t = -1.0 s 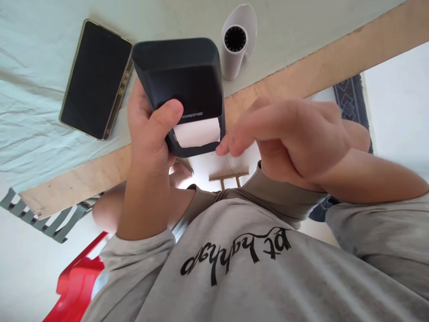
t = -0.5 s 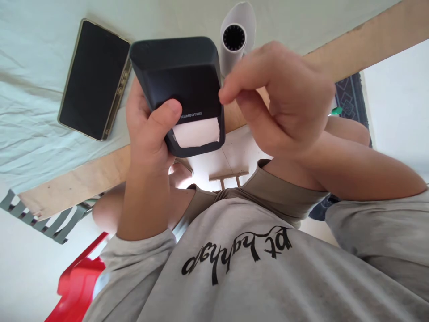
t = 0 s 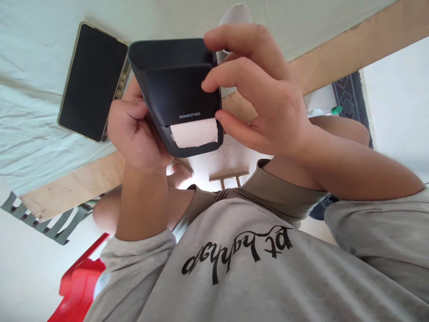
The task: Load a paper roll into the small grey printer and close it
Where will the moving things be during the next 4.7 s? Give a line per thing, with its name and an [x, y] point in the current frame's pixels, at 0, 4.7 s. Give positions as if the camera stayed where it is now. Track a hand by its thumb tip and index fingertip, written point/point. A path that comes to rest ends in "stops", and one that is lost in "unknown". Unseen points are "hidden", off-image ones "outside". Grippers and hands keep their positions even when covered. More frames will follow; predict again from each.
white paper roll: [194, 132] outside
white paper roll: [233, 20] [240, 73]
left hand: [145, 97]/[158, 103] [145, 85]/[171, 73]
right hand: [229, 108]/[207, 87] [243, 75]/[227, 41]

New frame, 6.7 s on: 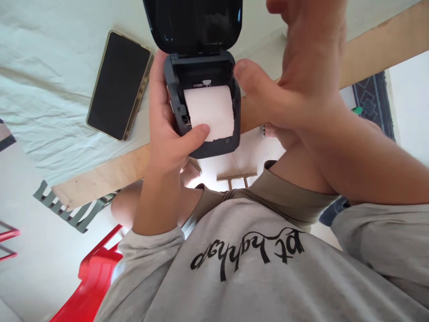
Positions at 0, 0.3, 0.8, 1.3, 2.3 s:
white paper roll: [209, 109] [216, 128] [214, 132] [211, 128] [204, 99]
left hand: [204, 142]/[168, 50] [210, 145]/[165, 54] [200, 114]/[176, 56] [169, 98]/[168, 50] [177, 110]/[169, 49]
right hand: [247, 52]/outside [244, 81]/[225, 49] [220, 105]/[212, 52] [225, 92]/[214, 38] unknown

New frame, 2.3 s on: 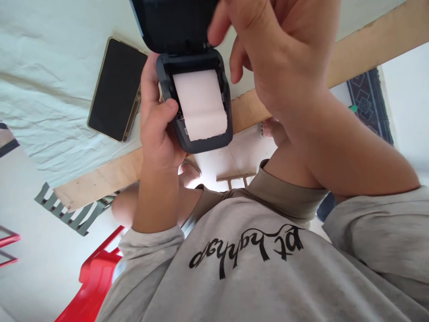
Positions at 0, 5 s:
white paper roll: [199, 98] [243, 54]
left hand: [173, 109]/[164, 52] [160, 115]/[154, 49]

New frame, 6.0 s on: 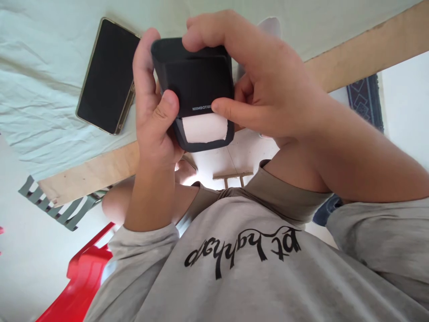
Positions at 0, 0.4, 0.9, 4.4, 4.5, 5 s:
small grey label printer: [196, 93] [197, 95] [196, 92] [180, 74] [181, 73] [182, 69]
white paper roll: [204, 128] [205, 131] [205, 128] outside [305, 3] outside
left hand: [164, 116]/[154, 35] [156, 96]/[147, 23] [161, 91]/[151, 29] [127, 58]/[171, 47] [131, 56]/[171, 49] [133, 55]/[171, 50]
right hand: [227, 104]/[190, 47] [232, 111]/[191, 62] [223, 108]/[192, 57] outside/[337, 0] outside [268, 67]/outside

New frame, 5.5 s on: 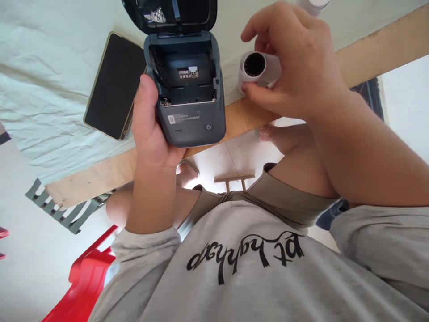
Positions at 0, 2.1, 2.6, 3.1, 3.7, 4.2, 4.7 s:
small grey label printer: [186, 85] [188, 87] [194, 86] [196, 82] [195, 90] [195, 89] [190, 91]
white paper roll: [255, 72] [191, 87] [201, 103] [203, 110] [204, 127] [203, 128] [200, 130]
left hand: [136, 68]/[180, 66] [157, 86]/[182, 82] [195, 114]/[177, 70] [197, 118]/[181, 75] [183, 103]/[178, 67] [151, 82]/[179, 67] [161, 90]/[172, 105]
right hand: [255, 86]/[243, 41] [199, 82]/[190, 87] unknown

